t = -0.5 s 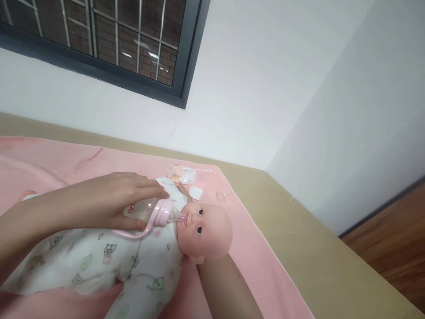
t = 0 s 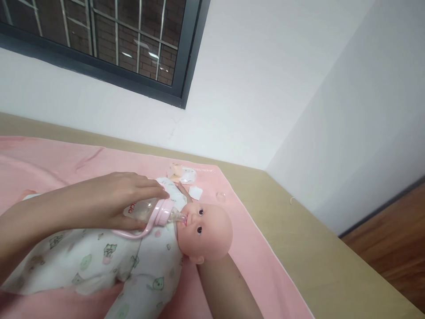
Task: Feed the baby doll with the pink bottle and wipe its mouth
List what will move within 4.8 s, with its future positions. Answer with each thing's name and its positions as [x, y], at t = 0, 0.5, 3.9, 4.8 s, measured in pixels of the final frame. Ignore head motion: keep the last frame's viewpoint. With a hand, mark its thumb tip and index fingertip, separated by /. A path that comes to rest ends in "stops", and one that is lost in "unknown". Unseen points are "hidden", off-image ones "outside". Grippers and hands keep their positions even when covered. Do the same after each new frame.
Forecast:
baby doll in white printed onesie: [126, 252] [125, 251] [145, 252] [145, 252]
pink baby bottle: [150, 214] [146, 197] [130, 175] [130, 175]
small white wipe: [195, 192] [195, 192] hidden [199, 182]
left hand: [143, 217]/[167, 201] [136, 196]/[156, 183] [219, 210]/[212, 210] [205, 192]/[196, 188]

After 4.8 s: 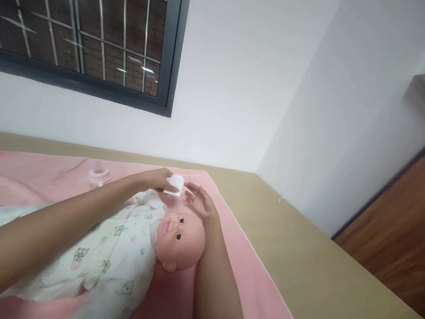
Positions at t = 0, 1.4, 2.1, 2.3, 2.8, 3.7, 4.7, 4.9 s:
small white wipe: [175, 185] [156, 217] [158, 214] [160, 213] [162, 216] [151, 216] stops
left hand: [180, 195]/[174, 192] [155, 221]/[162, 228] [162, 217]/[164, 221] [162, 215]/[165, 218] [162, 218]/[167, 222] [151, 219]/[161, 220] [156, 225]/[158, 229] [152, 220]/[160, 223]
right hand: [198, 185]/[189, 185] [186, 190]/[182, 188] stops

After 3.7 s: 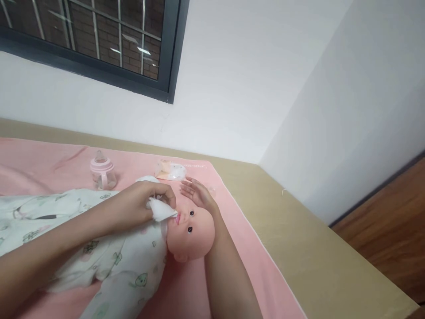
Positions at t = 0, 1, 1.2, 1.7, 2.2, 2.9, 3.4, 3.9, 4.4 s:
small white wipe: [161, 209] [163, 213] [163, 210] [167, 209] [170, 205] [172, 214] [157, 185] [156, 184] [182, 185]
left hand: [161, 212]/[172, 213] [166, 218]/[168, 221] [162, 212]/[169, 215] [170, 209]/[176, 213] [172, 206]/[180, 208] [166, 213]/[181, 217] [167, 184]/[168, 176] [164, 181]/[165, 168] [119, 138]/[121, 131]
right hand: [191, 181]/[187, 178] [190, 181]/[187, 179] [190, 182]/[187, 179] [190, 181]/[187, 178] [191, 181]/[187, 178] [191, 181]/[187, 178] [193, 174]/[188, 171] [171, 180]/[169, 175] [191, 186]/[194, 181]

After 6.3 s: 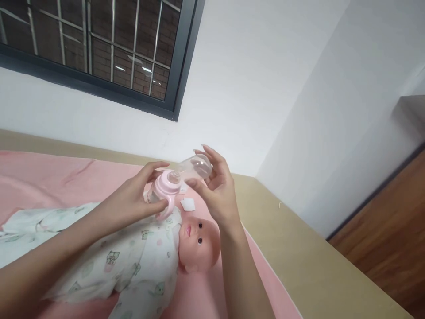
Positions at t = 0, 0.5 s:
clear bottle cap: [200, 167] [176, 166]
right hand: [188, 178]/[201, 146] [190, 177]/[190, 149]

